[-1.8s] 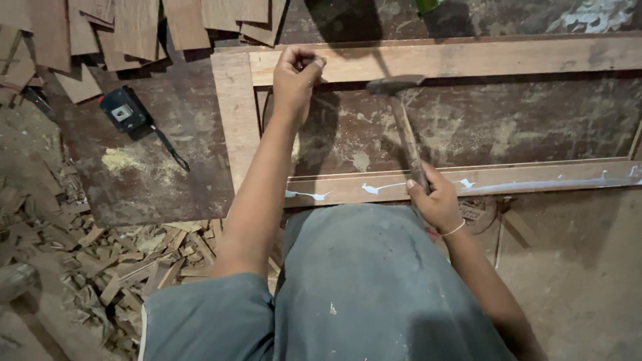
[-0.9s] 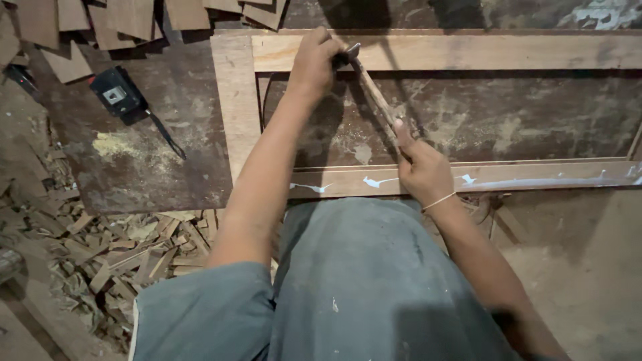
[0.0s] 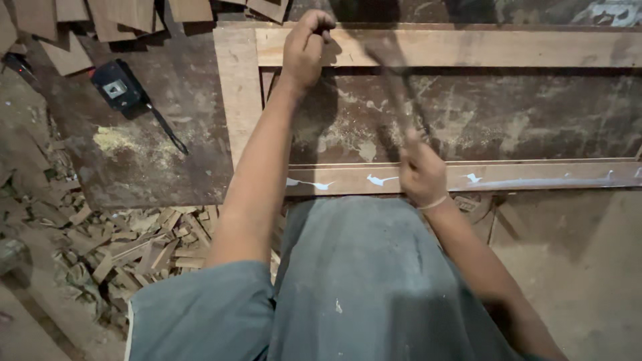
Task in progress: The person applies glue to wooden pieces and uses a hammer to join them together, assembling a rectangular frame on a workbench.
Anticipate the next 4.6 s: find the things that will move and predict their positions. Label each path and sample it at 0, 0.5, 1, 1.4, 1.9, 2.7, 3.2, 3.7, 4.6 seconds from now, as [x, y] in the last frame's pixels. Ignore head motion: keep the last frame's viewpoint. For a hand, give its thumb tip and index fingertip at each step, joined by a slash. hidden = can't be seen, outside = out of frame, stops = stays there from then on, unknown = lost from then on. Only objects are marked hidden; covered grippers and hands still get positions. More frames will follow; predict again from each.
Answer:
hammer with wooden handle: [395, 95] [389, 95] [387, 89] [440, 156] [509, 139] [510, 106] [545, 109] [496, 112] [540, 103]
left hand: [316, 37]/[330, 27] [317, 24]/[317, 21] [323, 26]/[322, 24] [326, 48]/[326, 34] [489, 55]/[488, 50] [482, 59]/[485, 55] [480, 59]/[486, 52] [464, 53]/[476, 37] [467, 53]/[478, 38]
right hand: [405, 151]/[406, 122] [397, 152]/[404, 126] [408, 147]/[405, 118] [437, 204]/[458, 181] [491, 187]/[515, 165] [494, 164]/[521, 134] [510, 162]/[551, 142] [487, 168]/[507, 145] [510, 162]/[540, 142]

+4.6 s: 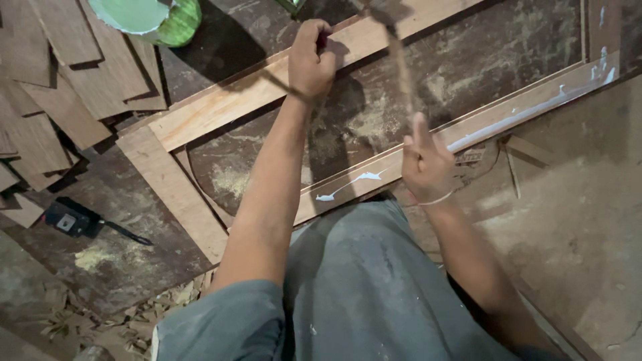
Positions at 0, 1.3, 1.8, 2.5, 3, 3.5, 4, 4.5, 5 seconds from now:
hammer with wooden handle: [403, 72] hidden hidden [342, 140] [351, 126] [405, 91] [404, 142] [377, 88] [372, 87]

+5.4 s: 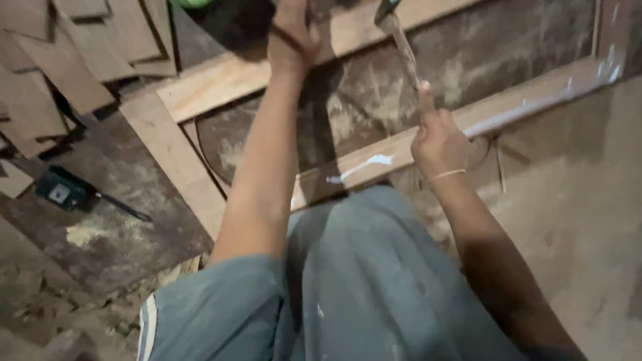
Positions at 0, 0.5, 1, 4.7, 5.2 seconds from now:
hammer with wooden handle: [406, 57] [415, 74] [418, 77] [388, 71] [402, 65]
right hand: [424, 134]/[425, 92] [429, 126]/[412, 107] [415, 129]/[423, 103] [403, 126]/[408, 99] [402, 123]/[413, 98]

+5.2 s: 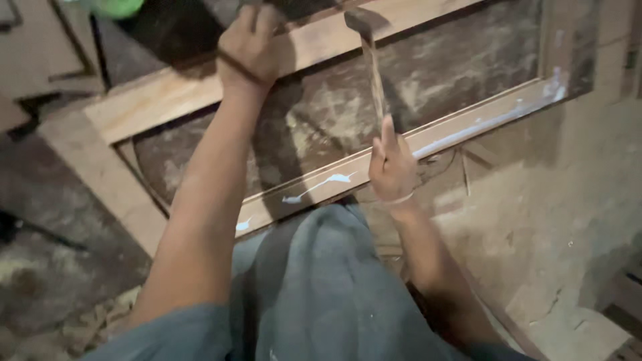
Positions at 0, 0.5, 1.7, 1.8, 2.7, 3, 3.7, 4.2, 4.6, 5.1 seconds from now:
hammer with wooden handle: [375, 78] [362, 85] outside outside outside outside outside outside [581, 0] outside
left hand: [264, 20]/[265, 1] [247, 20]/[247, 14] outside outside outside outside outside outside [493, 49]/[491, 51] outside
right hand: [376, 139]/[387, 114] [387, 144]/[387, 107] [611, 53]/[637, 11] [613, 49]/[633, 8] [612, 47]/outside [582, 54]/[608, 20] [587, 52]/[617, 17] [557, 59]/[577, 21] [563, 63]/[593, 23] [579, 59]/[611, 20]

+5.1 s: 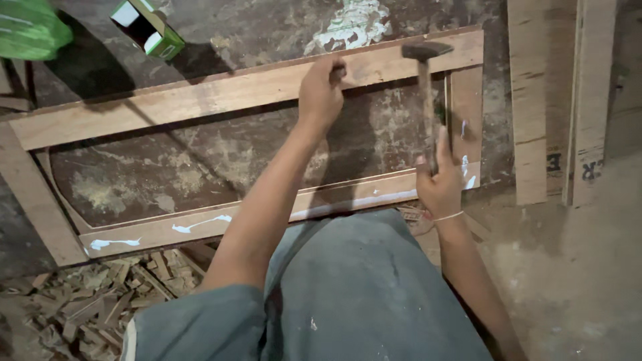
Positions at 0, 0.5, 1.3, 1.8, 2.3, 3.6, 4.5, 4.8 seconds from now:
hammer with wooden handle: [427, 103] [390, 84] [383, 99] [419, 84] [424, 109] [396, 105] [411, 99] [392, 105]
left hand: [340, 72]/[342, 65] [350, 56]/[347, 50] [189, 16]/[152, 6] [135, 6]/[139, 21] [151, 17]/[149, 13] [360, 71]/[357, 69] [344, 74]/[344, 55] [342, 74]/[343, 53]
right hand: [421, 158]/[442, 127] [408, 146]/[406, 109] [406, 148]/[405, 117] [412, 142]/[424, 118] [404, 152]/[405, 140] [412, 163]/[415, 133] [419, 160]/[431, 134] [408, 163]/[417, 134]

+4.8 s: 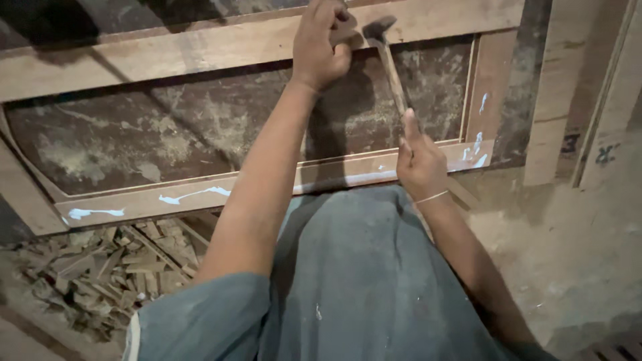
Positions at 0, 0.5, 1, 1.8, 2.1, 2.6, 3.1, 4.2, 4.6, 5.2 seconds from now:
hammer with wooden handle: [393, 80] [436, 89] [470, 118] [453, 131] [451, 130] [456, 132] [453, 126] [485, 93] [482, 91] [517, 95]
left hand: [339, 41]/[340, 16] [337, 42]/[340, 19] [328, 40]/[336, 13] outside [116, 0]/[88, 3] outside [409, 41]/[405, 29] [410, 27]/[419, 18] [409, 4]/outside outside
right hand: [407, 145]/[420, 115] [417, 151]/[441, 134] [420, 148]/[435, 131] [436, 183]/[458, 161] [435, 185]/[457, 161] [439, 187]/[461, 163] [436, 184]/[458, 160] [453, 149]/[479, 128] [444, 145]/[468, 119] [459, 139]/[496, 123]

